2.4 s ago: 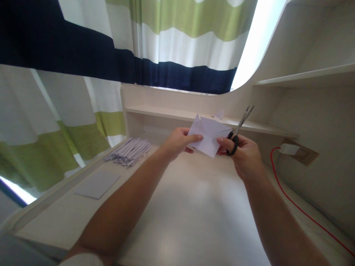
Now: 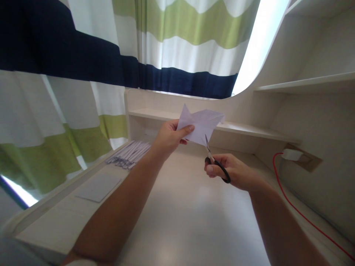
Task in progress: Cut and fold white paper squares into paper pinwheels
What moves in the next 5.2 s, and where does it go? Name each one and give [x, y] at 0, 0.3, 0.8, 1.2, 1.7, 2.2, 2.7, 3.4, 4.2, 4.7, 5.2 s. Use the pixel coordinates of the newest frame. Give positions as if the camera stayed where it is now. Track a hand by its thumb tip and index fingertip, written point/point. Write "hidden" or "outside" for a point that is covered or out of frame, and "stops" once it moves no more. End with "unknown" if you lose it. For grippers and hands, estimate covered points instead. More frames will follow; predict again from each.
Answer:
white paper square with diagonal slits: [199, 126] [199, 126] [198, 125] [197, 125] [196, 124] [197, 124] [201, 128] [202, 129] [203, 131] [203, 131] [203, 137]
black-handled scissors: [212, 159] [212, 158] [213, 157] [213, 156] [213, 155] [212, 154] [214, 154] [215, 152] [215, 151] [215, 152] [219, 165]
left hand: [197, 126]/[194, 127] [197, 126]/[194, 127] [196, 125]/[193, 128] [196, 125]/[192, 128] [195, 125]/[191, 128] [196, 126]/[192, 128] [200, 129]/[196, 131] [201, 130]/[197, 133] [202, 131]/[199, 134] [202, 132]/[199, 134] [202, 139]/[198, 141]
right hand: [203, 170]/[210, 175] [203, 169]/[210, 175] [203, 169]/[212, 176] [204, 168]/[213, 175] [203, 167]/[214, 175] [203, 165]/[213, 174] [203, 163]/[213, 173] [203, 162]/[214, 172] [203, 162]/[214, 171] [203, 162]/[214, 171] [201, 172]/[209, 178]

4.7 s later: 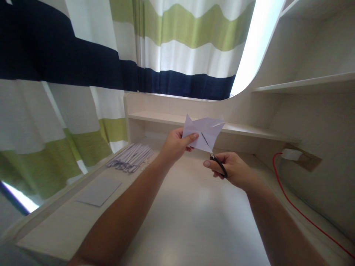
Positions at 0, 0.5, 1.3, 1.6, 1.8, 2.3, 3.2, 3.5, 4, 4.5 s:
white paper square with diagonal slits: [202, 133] [202, 139] [191, 182] [190, 184] [190, 189] [190, 196] [188, 206] [190, 205] [190, 190] [190, 192]
black-handled scissors: [213, 156] [219, 168] [203, 212] [200, 209] [200, 218] stops
left hand: [200, 134]/[197, 137] [201, 141]/[197, 144] [187, 186]/[187, 183] [186, 188]/[186, 185] [186, 191]/[187, 188] [186, 188]/[186, 180] [191, 202]/[192, 193] [191, 198]/[191, 192] [189, 182]/[185, 174] [191, 193]/[190, 189]
right hand: [202, 164]/[214, 173] [200, 174]/[208, 180] [208, 211]/[213, 212] [211, 207]/[212, 208] [212, 190]/[211, 190] [199, 194]/[200, 193] [199, 200]/[196, 196] [196, 198]/[198, 196] [200, 192]/[203, 190] [200, 190]/[204, 190]

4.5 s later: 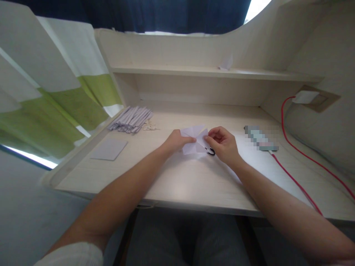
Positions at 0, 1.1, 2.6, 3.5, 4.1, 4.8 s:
right hand: [205, 137]/[209, 137] [205, 139]/[201, 136] [203, 138]/[204, 136] [204, 137]/[206, 134] [202, 138]/[205, 138] [209, 133]/[208, 132]

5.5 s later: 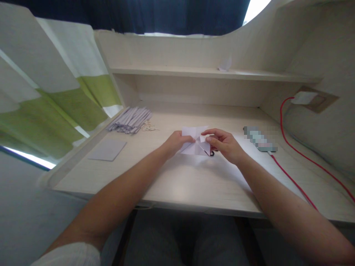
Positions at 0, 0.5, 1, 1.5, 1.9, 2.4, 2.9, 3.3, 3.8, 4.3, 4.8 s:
white paper square with diagonal slits: [196, 141] [197, 141] [197, 141] [198, 141] [198, 141] [197, 141] [197, 141] [198, 154] [196, 151] [195, 151] [195, 148]
left hand: [195, 142]/[198, 139] [197, 143]/[197, 140] [198, 143]/[199, 140] [199, 144]/[200, 139] [199, 143]/[199, 139] [198, 144]/[198, 139] [196, 144]/[196, 143] [198, 155]/[198, 154] [198, 151]/[198, 150] stops
right hand: [205, 139]/[201, 136] [203, 141]/[206, 139] [204, 137]/[210, 137] [204, 137]/[211, 138] [203, 138]/[210, 139] [201, 140]/[204, 140] [202, 141]/[203, 139] [203, 144]/[204, 141] [204, 146]/[200, 147] [202, 146]/[200, 145] [201, 145]/[200, 142]

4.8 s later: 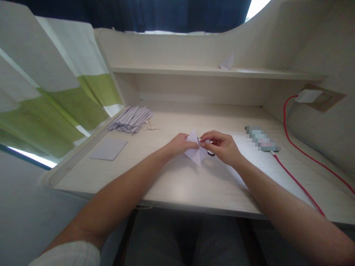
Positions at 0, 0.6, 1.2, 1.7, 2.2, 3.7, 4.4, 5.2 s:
left hand: [199, 149]/[199, 149] [201, 146]/[201, 146] [202, 145]/[199, 146] [203, 148]/[199, 147] [201, 149]/[198, 148] [203, 148]/[200, 147] [202, 148]/[202, 142] [201, 146]/[201, 141]
right hand: [201, 146]/[201, 143] [201, 143]/[203, 137] [201, 146]/[204, 138] [200, 148]/[202, 137] [199, 150]/[201, 138] [201, 141]/[204, 139] [203, 138]/[207, 137] [203, 139]/[209, 140]

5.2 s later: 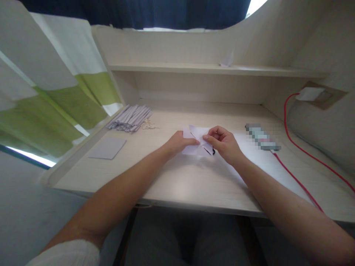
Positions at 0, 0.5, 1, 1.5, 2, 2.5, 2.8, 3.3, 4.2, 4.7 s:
left hand: [201, 144]/[201, 139] [199, 146]/[201, 140] [199, 147]/[200, 142] [200, 149]/[200, 146] stops
right hand: [203, 137]/[209, 138] [205, 140]/[201, 136] [206, 145]/[200, 139] [207, 144]/[204, 143] [204, 144]/[205, 144] [206, 144]/[202, 143] [209, 147]/[204, 145] [209, 149]/[206, 149] [203, 143]/[204, 144] [202, 143]/[204, 144]

